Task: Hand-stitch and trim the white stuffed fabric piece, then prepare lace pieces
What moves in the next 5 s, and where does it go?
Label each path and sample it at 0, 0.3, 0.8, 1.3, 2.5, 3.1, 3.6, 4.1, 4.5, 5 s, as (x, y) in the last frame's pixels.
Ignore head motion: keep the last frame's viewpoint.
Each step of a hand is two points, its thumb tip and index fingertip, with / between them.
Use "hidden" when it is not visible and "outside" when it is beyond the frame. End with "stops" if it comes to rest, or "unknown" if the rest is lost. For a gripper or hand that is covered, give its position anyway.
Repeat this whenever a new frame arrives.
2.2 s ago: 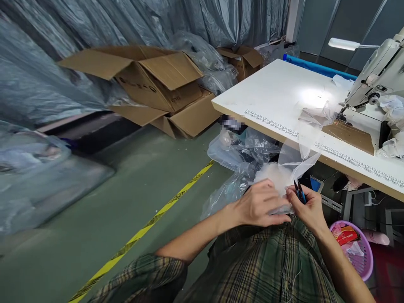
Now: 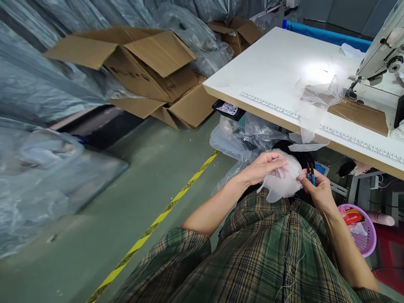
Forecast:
blue thread snips: (311, 174) (318, 166) (317, 172) (313, 172) (302, 176) (309, 182) (318, 178) (307, 164) (300, 194) (300, 191)
round white stuffed fabric piece: (281, 175) (290, 178) (288, 179) (287, 180) (282, 176) (280, 170) (283, 174) (280, 169) (275, 177) (274, 180)
sheer white lace strip: (314, 108) (314, 108) (314, 108) (314, 108) (314, 108) (314, 108) (314, 108) (314, 108) (293, 137) (291, 137)
left hand: (291, 162)/(287, 166) (306, 185)/(307, 171) (305, 171)/(310, 168) (306, 172)/(297, 178) (300, 176)/(297, 179) (293, 205)/(293, 182) (290, 157)/(288, 144) (291, 174)/(295, 175) (281, 161)/(291, 170) (285, 180)/(279, 181)
right hand: (296, 176)/(298, 176) (310, 167)/(304, 178) (303, 173)/(302, 178) (303, 174)/(304, 182) (301, 174)/(300, 188) (297, 182)/(298, 189) (306, 174)/(308, 176) (294, 160)/(292, 168) (283, 192)/(281, 196) (284, 186)/(282, 192)

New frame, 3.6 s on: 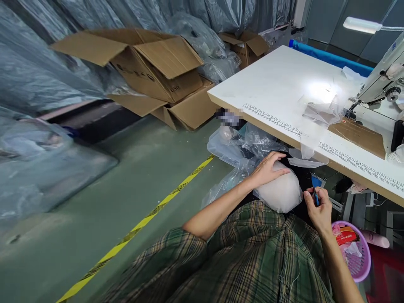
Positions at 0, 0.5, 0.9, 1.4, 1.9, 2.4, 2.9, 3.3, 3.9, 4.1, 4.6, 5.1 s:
blue thread snips: (316, 196) (306, 183) (297, 215) (297, 210) (284, 206) (273, 200) (274, 203) (285, 212) (316, 196) (295, 192) (293, 185) (302, 187)
round white stuffed fabric piece: (280, 189) (277, 186) (272, 193) (271, 196) (274, 189) (273, 188) (273, 189) (275, 190) (279, 187) (276, 188) stops
sheer white lace strip: (315, 125) (315, 125) (294, 155) (292, 154) (293, 151) stops
left hand: (288, 171)/(288, 158) (289, 192)/(293, 193) (280, 181)/(289, 188) (282, 200)/(275, 198) (274, 209)/(273, 204) (271, 205)/(270, 207) (271, 204)/(268, 210) (276, 206)/(276, 209) (276, 164)/(282, 161) (281, 164)/(284, 164) (267, 176)/(268, 176) (276, 157)/(280, 158)
right hand: (303, 191)/(305, 193) (293, 178)/(290, 185) (280, 212)/(277, 215) (281, 205)/(278, 210) (285, 197)/(277, 211) (272, 194)/(276, 211) (272, 199)/(275, 214) (273, 210)/(276, 211) (304, 190)/(305, 188) (289, 188)/(285, 185) (282, 181)/(276, 184) (290, 184)/(286, 183)

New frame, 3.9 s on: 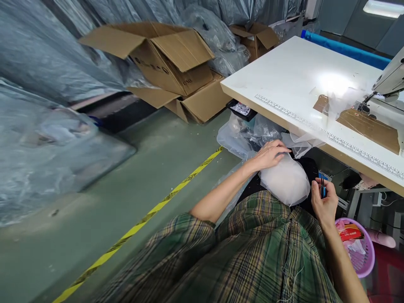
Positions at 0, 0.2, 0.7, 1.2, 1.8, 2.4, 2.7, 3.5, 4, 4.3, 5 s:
blue thread snips: (323, 189) (302, 183) (301, 176) (309, 178) (307, 173) (302, 182) (293, 178) (293, 176) (312, 199) (321, 190) (319, 163)
sheer white lace strip: (305, 137) (305, 137) (305, 137) (305, 137) (301, 139) (300, 144) (299, 143) (303, 140) (303, 140) (303, 140) (307, 135)
left hand: (284, 156)/(290, 154) (289, 157)/(291, 157) (276, 165)/(276, 166) (284, 149)/(288, 150) (286, 157)/(279, 156) (290, 178)/(289, 177) (288, 175)/(287, 178) (289, 178)/(286, 182) (285, 188)/(279, 183) (286, 152)/(282, 142) (295, 153)/(296, 149)
right hand: (311, 181)/(312, 180) (297, 179)/(292, 177) (291, 171)/(284, 174) (298, 175)/(294, 174) (294, 169)/(294, 168) (290, 180)/(289, 180) (295, 171)/(291, 189) (291, 175)/(289, 185) (300, 194)/(300, 203) (311, 183)/(309, 185) (309, 155)/(315, 153)

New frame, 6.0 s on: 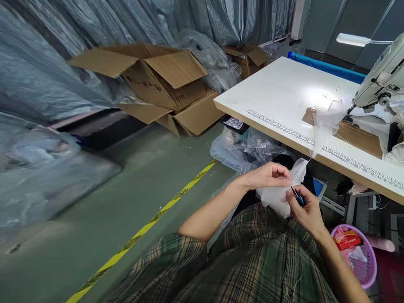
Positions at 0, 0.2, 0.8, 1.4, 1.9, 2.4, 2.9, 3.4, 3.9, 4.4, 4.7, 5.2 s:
blue thread snips: (298, 197) (301, 195) (294, 184) (291, 181) (295, 193) (300, 188) (309, 184) (312, 182) (301, 236) (319, 208) (310, 191) (323, 178)
round white stuffed fabric piece: (280, 194) (280, 193) (280, 193) (279, 193) (280, 190) (276, 201) (282, 194) (286, 196) (282, 191) (285, 191) (278, 186) (282, 187)
left hand: (294, 187)/(289, 185) (293, 183)/(290, 180) (291, 181)/(289, 182) (291, 180)/(287, 182) (275, 178)/(268, 182) (281, 173)/(279, 187) (292, 182)/(294, 178) (291, 173)/(297, 174) (281, 250)/(282, 228) (278, 174)/(280, 168) (292, 210)/(299, 191) (290, 191)/(289, 181)
right hand: (285, 192)/(284, 199) (286, 190)/(285, 197) (297, 179)/(294, 196) (291, 179)/(289, 190) (281, 194)/(282, 192) (291, 190)/(289, 195) (297, 180)/(294, 179) (301, 178)/(297, 177) (284, 235)/(282, 238) (305, 201)/(309, 200) (304, 186)/(296, 184) (316, 169)/(311, 167)

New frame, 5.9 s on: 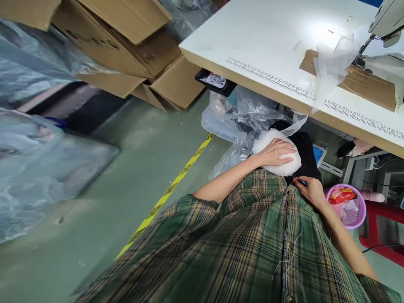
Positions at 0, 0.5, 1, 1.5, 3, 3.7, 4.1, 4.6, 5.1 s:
blue thread snips: (300, 181) (326, 167) (323, 169) (326, 154) hidden (329, 151) (308, 142) (283, 128) (281, 130)
round white stuffed fabric piece: (278, 153) (277, 153) (277, 153) (279, 153) (284, 136) (273, 140) (275, 147) (271, 145) (269, 145)
left hand: (292, 160)/(296, 153) (292, 156)/(294, 153) (291, 155)/(293, 153) (290, 155)/(292, 149) (312, 103)/(303, 112) (287, 116)/(283, 121) (291, 133)/(287, 137) (280, 131)/(279, 135) (278, 132)/(278, 138)
right hand: (292, 178)/(293, 182) (314, 165)/(315, 159) (308, 166)/(306, 167) (317, 146)/(311, 148) (337, 147)/(339, 148) (322, 144)/(318, 142) (291, 136)/(288, 145) (283, 122)/(283, 142) (283, 127)/(287, 147)

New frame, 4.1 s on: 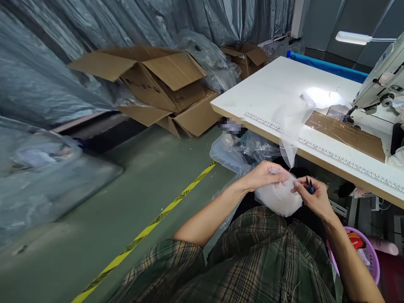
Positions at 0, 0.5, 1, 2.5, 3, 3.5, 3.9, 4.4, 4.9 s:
blue thread snips: (309, 186) (286, 172) (284, 174) (299, 185) (288, 186) (301, 199) (312, 177) (306, 187) (302, 189)
sheer white lace strip: (292, 125) (292, 125) (292, 125) (292, 125) (292, 125) (292, 125) (289, 122) (284, 155) (292, 150)
left hand: (293, 179)/(290, 179) (284, 175)/(283, 177) (282, 176)/(281, 180) (289, 186)/(287, 188) (286, 187)/(284, 192) (287, 188)/(286, 186) (284, 145)/(283, 157) (271, 174)/(266, 175) (287, 179)/(285, 187)
right hand: (294, 181)/(291, 186) (286, 169)/(286, 184) (286, 173)/(290, 189) (302, 180)/(290, 189) (290, 185)/(293, 198) (287, 197)/(290, 204) (297, 170)/(297, 170) (291, 188)/(287, 190) (290, 189)/(291, 195)

